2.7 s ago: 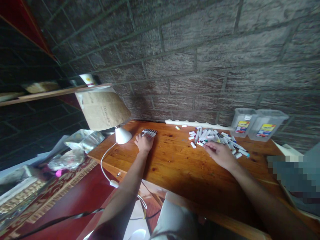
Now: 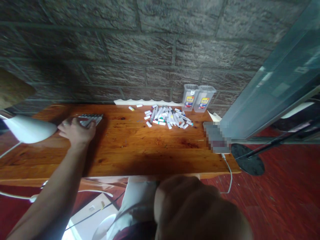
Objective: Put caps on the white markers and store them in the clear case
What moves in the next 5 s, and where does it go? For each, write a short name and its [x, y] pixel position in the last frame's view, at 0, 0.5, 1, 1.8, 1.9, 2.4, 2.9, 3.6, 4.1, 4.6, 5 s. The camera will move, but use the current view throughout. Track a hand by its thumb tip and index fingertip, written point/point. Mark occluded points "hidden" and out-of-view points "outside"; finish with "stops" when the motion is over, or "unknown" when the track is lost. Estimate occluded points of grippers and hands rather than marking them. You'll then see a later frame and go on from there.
white marker: hidden hidden hidden hidden hidden hidden hidden [118, 122] [106, 124] [102, 124] [99, 124]
left hand: [95, 123]/[82, 121] [97, 123]/[87, 122] [96, 122]/[88, 122] [139, 111]/[141, 115] [148, 110]/[149, 115] [158, 116]/[157, 118] [158, 119]/[156, 119] [116, 127]/[116, 128] [105, 127]/[105, 128] [100, 128]/[100, 128] [99, 126]/[99, 128]

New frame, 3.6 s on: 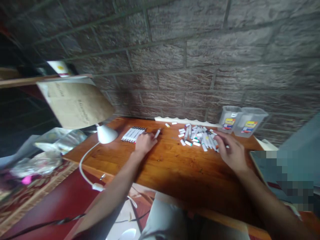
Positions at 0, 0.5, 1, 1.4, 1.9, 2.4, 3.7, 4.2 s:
white marker: [157, 135] [147, 135] [144, 135] [142, 135] stops
left hand: [155, 139]/[154, 140] [146, 138]/[145, 139] [143, 138]/[142, 138] [142, 137]/[141, 137] [140, 137]/[140, 136] [141, 136]/[141, 136] [186, 132]/[184, 134] [186, 136]/[184, 137]
right hand: [216, 140]/[212, 133] [210, 144]/[209, 141] [210, 142]/[210, 146] [212, 140]/[213, 144] [211, 140]/[214, 149] [210, 141]/[211, 145] [209, 139]/[212, 149] [209, 140]/[211, 149]

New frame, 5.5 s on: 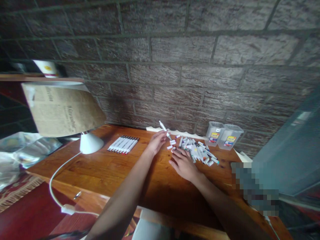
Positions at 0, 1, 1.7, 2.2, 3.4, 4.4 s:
white marker: [165, 129] [187, 149] [159, 150] [142, 146] [136, 146] [137, 145]
left hand: [168, 133]/[168, 132] [186, 147]/[186, 141] [163, 146]/[160, 147] [143, 148]/[138, 150] [134, 147]/[132, 147] [134, 146]/[132, 147]
right hand: [170, 161]/[170, 157] [188, 151]/[190, 157] [187, 150]/[184, 157] [184, 153]/[182, 160] [183, 157]/[182, 163] [187, 155]/[186, 157]

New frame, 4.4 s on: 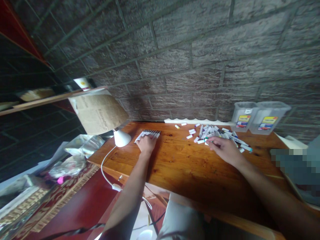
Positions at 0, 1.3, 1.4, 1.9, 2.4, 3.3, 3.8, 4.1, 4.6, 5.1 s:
white marker: hidden [214, 129] [209, 133] [191, 144] [170, 138] [158, 137] stops
left hand: [154, 138]/[153, 138] [176, 142]/[174, 144] [177, 142]/[176, 139] [187, 149]/[190, 143] [169, 140]/[168, 140] [157, 138]/[155, 135] [157, 139]/[155, 135] [160, 135]/[160, 134] [180, 146]/[177, 150] [178, 146]/[176, 149]
right hand: [207, 142]/[208, 145] [222, 132]/[226, 131] [218, 133]/[222, 132] [196, 145]/[200, 135] [204, 142]/[204, 143] [205, 142]/[205, 144] [205, 144]/[205, 145] [207, 142]/[206, 142] [200, 141]/[200, 137] [202, 142]/[203, 136]

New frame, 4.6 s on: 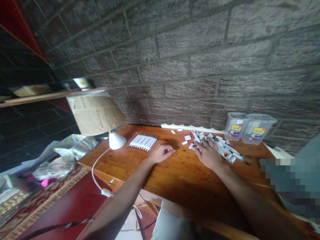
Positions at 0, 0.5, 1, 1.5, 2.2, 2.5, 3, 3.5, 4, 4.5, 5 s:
white marker: hidden hidden hidden [199, 141] [174, 151] [170, 145] [157, 141] stops
left hand: [175, 152]/[172, 155] [174, 151]/[171, 154] [172, 149]/[170, 152] [173, 149]/[172, 152] [175, 149]/[172, 152] [170, 146]/[166, 148] [158, 143]/[153, 142] stops
right hand: [195, 148]/[195, 143] [197, 148]/[198, 143] [188, 160]/[185, 163] [201, 142]/[199, 141] [191, 151]/[189, 151] [194, 151]/[194, 155] stops

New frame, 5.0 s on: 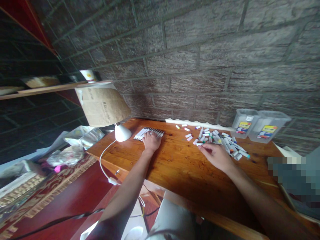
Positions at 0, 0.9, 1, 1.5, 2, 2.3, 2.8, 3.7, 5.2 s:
white marker: hidden hidden hidden hidden hidden [214, 134] [184, 143] [165, 137] [163, 135]
left hand: [160, 137]/[156, 136] [160, 137]/[156, 135] [160, 137]/[157, 135] [162, 135]/[158, 132] [164, 133]/[164, 133] [174, 138]/[173, 140] [181, 142]/[182, 144] [166, 137]/[164, 138] [162, 137]/[161, 136]
right hand: [200, 148]/[199, 152] [206, 142]/[207, 148] [213, 138]/[213, 144] [219, 144]/[218, 146] [220, 143]/[218, 144] [219, 137]/[217, 136] [190, 150]/[188, 147] [196, 148]/[195, 149] [199, 147]/[198, 149]

